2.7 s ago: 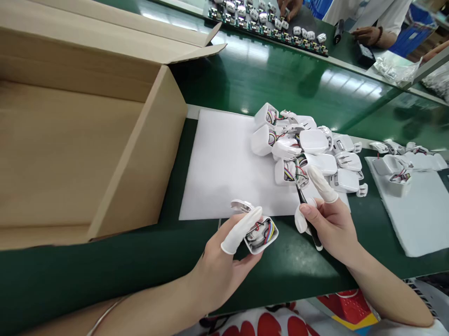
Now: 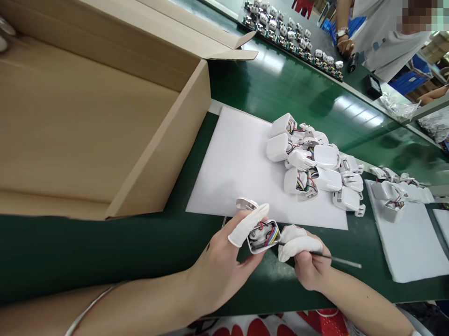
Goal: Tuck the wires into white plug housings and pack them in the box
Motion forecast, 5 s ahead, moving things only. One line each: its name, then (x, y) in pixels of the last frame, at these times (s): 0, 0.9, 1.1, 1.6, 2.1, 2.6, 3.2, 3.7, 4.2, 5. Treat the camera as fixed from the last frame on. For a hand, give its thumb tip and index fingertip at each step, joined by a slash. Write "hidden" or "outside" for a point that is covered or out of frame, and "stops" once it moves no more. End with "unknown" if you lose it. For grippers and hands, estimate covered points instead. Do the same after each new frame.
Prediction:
white plug housing with colored wires and attached lid: (263, 236) (263, 238) (266, 245) (267, 251) (268, 245) (269, 250) (273, 259) (279, 267) (274, 251) (276, 253)
black tweezers: (317, 254) (310, 274) (310, 300) (316, 307) (313, 309) (320, 309) (320, 271) (294, 218) (361, 252) (351, 259)
left hand: (261, 241)/(268, 215) (263, 244)/(269, 214) (264, 253)/(274, 228) (266, 254)/(279, 237) (265, 254)/(271, 224) (268, 262)/(277, 234) (268, 261)/(286, 245) (265, 265)/(291, 256) (266, 259)/(279, 237) (268, 262)/(282, 239)
right hand: (299, 256)/(276, 259) (295, 279)/(274, 269) (287, 295)/(272, 280) (301, 316)/(284, 286) (298, 316)/(283, 278) (310, 326)/(291, 282) (315, 287)/(298, 279) (290, 214)/(285, 240) (354, 268)/(329, 276) (339, 276)/(312, 271)

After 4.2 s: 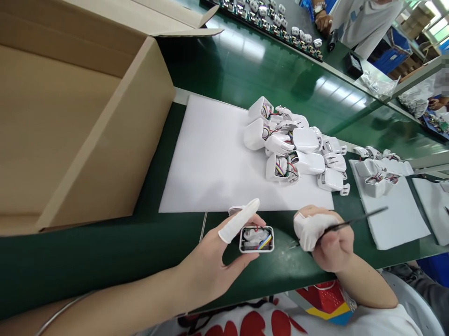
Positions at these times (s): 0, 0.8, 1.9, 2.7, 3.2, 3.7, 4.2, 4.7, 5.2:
black tweezers: (337, 227) (327, 235) (304, 207) (279, 219) (283, 217) (305, 200) (308, 214) (314, 199) (308, 255)
left hand: (251, 248)/(261, 225) (252, 250)/(264, 226) (247, 248)/(260, 227) (250, 246)/(258, 221) (248, 248)/(256, 232) (244, 252)/(251, 233) (245, 247)/(259, 236) (246, 248)/(260, 233) (245, 247)/(257, 239)
right hand: (328, 244)/(309, 254) (313, 253)/(292, 252) (304, 193)/(292, 217) (258, 236)/(255, 227) (260, 229)/(259, 225) (302, 200)/(285, 207) (308, 199)/(286, 195) (325, 197)/(310, 228) (291, 258)/(271, 246)

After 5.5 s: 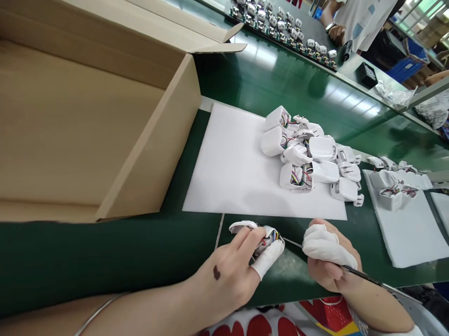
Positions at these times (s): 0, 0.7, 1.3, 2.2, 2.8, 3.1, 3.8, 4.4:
black tweezers: (340, 265) (324, 245) (305, 257) (310, 248) (324, 263) (322, 259) (315, 254) (308, 249)
right hand: (322, 269)/(299, 256) (310, 246)/(293, 248) (295, 245)/(284, 253) (293, 249)/(283, 249) (309, 264)/(291, 260) (302, 257)/(288, 255) unknown

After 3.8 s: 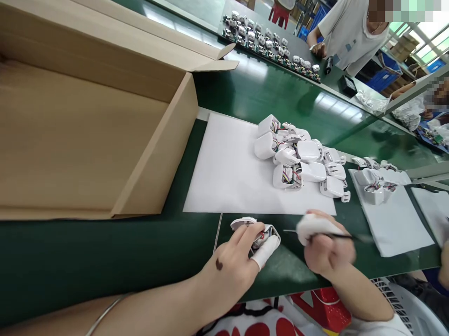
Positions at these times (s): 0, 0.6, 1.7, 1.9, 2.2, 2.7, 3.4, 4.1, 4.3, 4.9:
black tweezers: (304, 237) (298, 234) (308, 228) (311, 230) (307, 236) (311, 233) (318, 221) (302, 221) (295, 227) (298, 234)
left hand: (262, 245)/(272, 235) (261, 245)/(269, 240) (262, 247)/(273, 240) (263, 246)/(273, 239) (263, 246)/(275, 233) (263, 245)/(275, 238) (262, 246)/(274, 240) (262, 247)/(274, 243) (262, 247)/(270, 247) (265, 249)/(273, 242)

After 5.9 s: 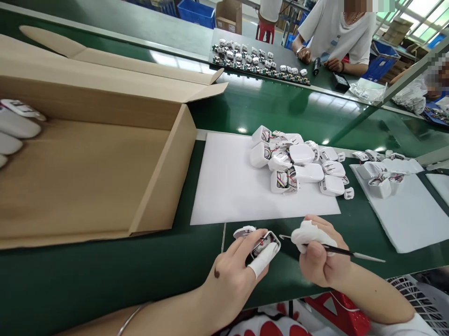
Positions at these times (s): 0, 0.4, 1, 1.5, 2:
black tweezers: (331, 249) (290, 238) (289, 237) (285, 235) (284, 230)
right hand: (304, 242)/(291, 251) (278, 238)/(278, 249) (277, 237)/(281, 253) (280, 236)/(282, 251) (276, 233)/(282, 249)

